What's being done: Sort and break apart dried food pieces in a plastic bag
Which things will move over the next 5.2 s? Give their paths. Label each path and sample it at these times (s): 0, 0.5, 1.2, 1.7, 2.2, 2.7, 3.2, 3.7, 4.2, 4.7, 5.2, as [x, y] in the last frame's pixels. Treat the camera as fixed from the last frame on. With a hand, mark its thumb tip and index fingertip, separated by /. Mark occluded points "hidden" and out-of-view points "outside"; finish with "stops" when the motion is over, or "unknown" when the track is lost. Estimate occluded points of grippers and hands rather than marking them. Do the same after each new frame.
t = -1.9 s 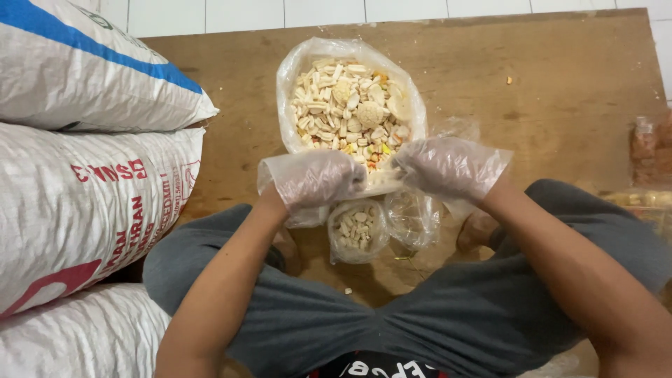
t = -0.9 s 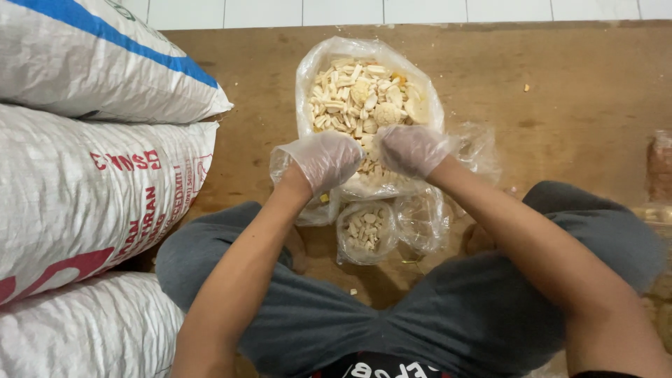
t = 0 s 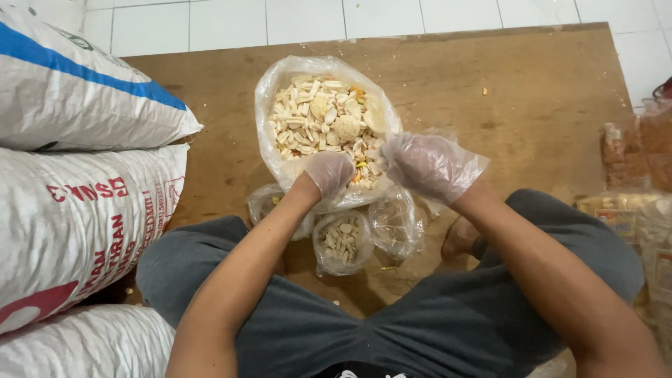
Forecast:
left hand: [345, 173]/[341, 181] [340, 169]/[340, 181] [347, 187]/[339, 187] [343, 160]/[332, 169] [332, 176]/[321, 181] [341, 216]/[356, 194] [298, 169]/[294, 171] [313, 162]/[308, 170] [327, 163]/[322, 176] [344, 167]/[343, 174] [343, 162]/[344, 166]
right hand: [372, 167]/[384, 161] [372, 178]/[383, 169] [370, 185]/[374, 175] [368, 197]/[372, 189] [362, 193]/[368, 198] [384, 188]/[378, 190] [380, 146]/[389, 133] [359, 155]/[365, 145] [360, 160]/[364, 152] [354, 169]/[356, 162] [353, 173]/[353, 165]

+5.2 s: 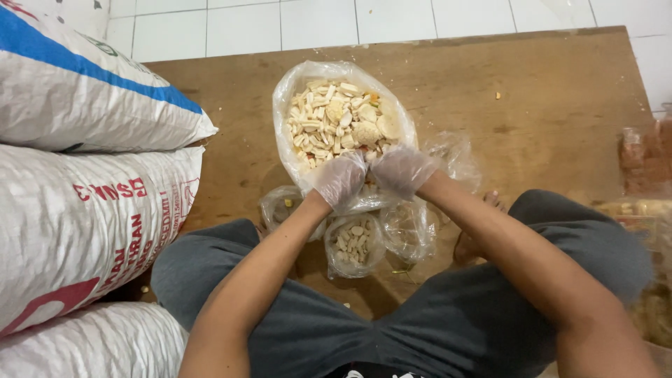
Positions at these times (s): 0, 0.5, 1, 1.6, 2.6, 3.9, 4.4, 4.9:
small white oblong cracker piece: hidden [374, 156] [374, 152] [363, 216] hidden hidden hidden hidden
left hand: [355, 166]/[356, 170] [363, 176]/[357, 175] [387, 167]/[381, 143] [369, 157]/[366, 149] [354, 189]/[355, 183] [356, 168]/[354, 177] [355, 176]/[347, 184] [344, 183]/[363, 179]
right hand: [366, 177]/[367, 169] [382, 168]/[382, 163] [380, 160]/[379, 153] [398, 207]/[397, 204] [393, 156]/[391, 167] [392, 180]/[391, 177] [375, 237]/[370, 232] [393, 196]/[393, 201]

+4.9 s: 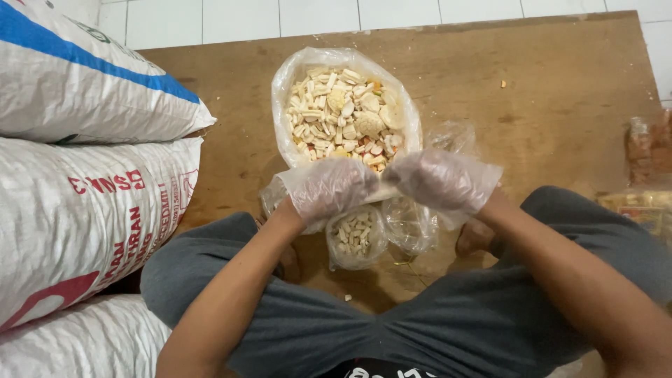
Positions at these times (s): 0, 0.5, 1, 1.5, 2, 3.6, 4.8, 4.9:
left hand: [341, 174]/[361, 170] [352, 184]/[348, 185] [355, 167]/[347, 173] [359, 167]/[355, 169] [362, 160]/[358, 160] [357, 196]/[344, 193] [346, 163]/[338, 173] [346, 162]/[339, 171]
right hand: [392, 188]/[391, 193] [405, 142]/[415, 140] [380, 165]/[383, 166] [370, 164]/[372, 164] [364, 169]/[366, 167] [385, 180]/[398, 186] [384, 169]/[388, 166] [390, 173]/[393, 170]

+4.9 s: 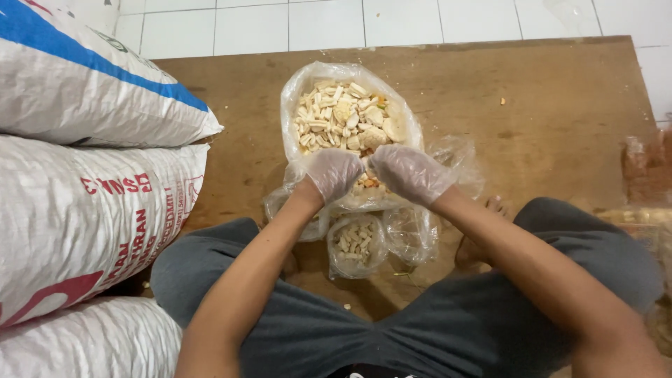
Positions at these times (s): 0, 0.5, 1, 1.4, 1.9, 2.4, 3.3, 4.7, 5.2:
left hand: [352, 170]/[344, 179] [353, 172]/[350, 180] [356, 171]/[353, 177] [355, 166]/[353, 172] [349, 194]/[348, 193] [365, 212]/[358, 215] [375, 217]/[366, 231] [329, 160]/[325, 161] [349, 159]/[337, 139]
right hand: [393, 182]/[396, 179] [392, 211]/[389, 213] [392, 209]/[388, 214] [394, 207]/[387, 214] [376, 220]/[375, 214] [384, 195]/[389, 205] [399, 201]/[397, 186] [351, 152]/[339, 148] [358, 204]/[367, 193]

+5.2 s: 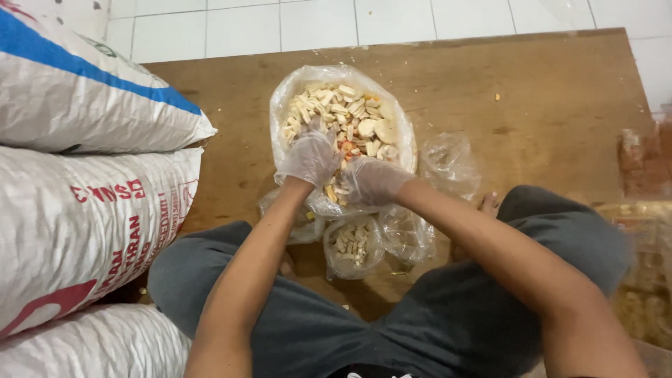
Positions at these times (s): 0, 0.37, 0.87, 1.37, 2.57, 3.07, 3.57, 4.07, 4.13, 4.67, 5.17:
left hand: [342, 159]/[330, 139] [343, 168]/[340, 168] [345, 166]/[341, 169] [340, 170]/[329, 174] [362, 176]/[357, 176] [358, 162]/[348, 167] [320, 218]/[314, 223] [329, 221]/[324, 219] [333, 222]/[329, 219] [329, 217]/[318, 211] [331, 179]/[326, 191]
right hand: [352, 205]/[361, 193] [362, 173]/[376, 157] [372, 184]/[372, 171] [385, 163]/[368, 165] [377, 172]/[377, 167] [387, 179]/[386, 176] [372, 206]/[372, 201] [393, 201]/[392, 197] [399, 198]/[397, 193] [394, 178]/[393, 174] [366, 175]/[365, 171]

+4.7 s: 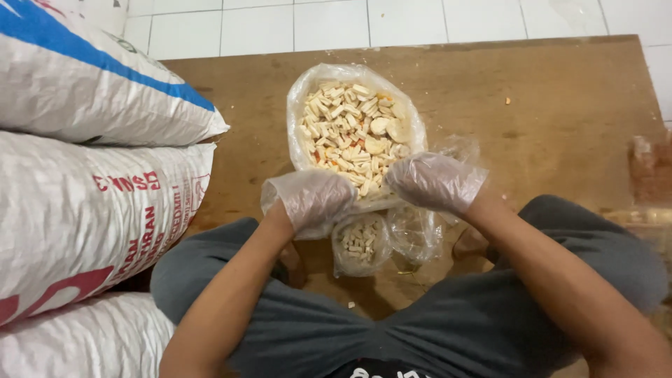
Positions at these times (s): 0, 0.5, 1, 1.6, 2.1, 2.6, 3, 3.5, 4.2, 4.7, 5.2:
left hand: [341, 215]/[330, 209] [343, 179]/[338, 190] [352, 178]/[346, 188] [348, 188]/[346, 197] [323, 212]/[321, 220] [337, 212]/[332, 220] [336, 198]/[331, 206] [342, 182]/[331, 191] [352, 183]/[347, 186] [358, 181]/[354, 187] [354, 179]/[352, 189]
right hand: [406, 179]/[405, 175] [378, 175]/[378, 171] [392, 174]/[391, 172] [414, 211]/[413, 208] [410, 218]/[409, 214] [432, 196]/[431, 191] [427, 178]/[428, 173] [393, 175]/[394, 169] [382, 179]/[390, 181] [403, 189]/[412, 193] [415, 215]/[427, 220]

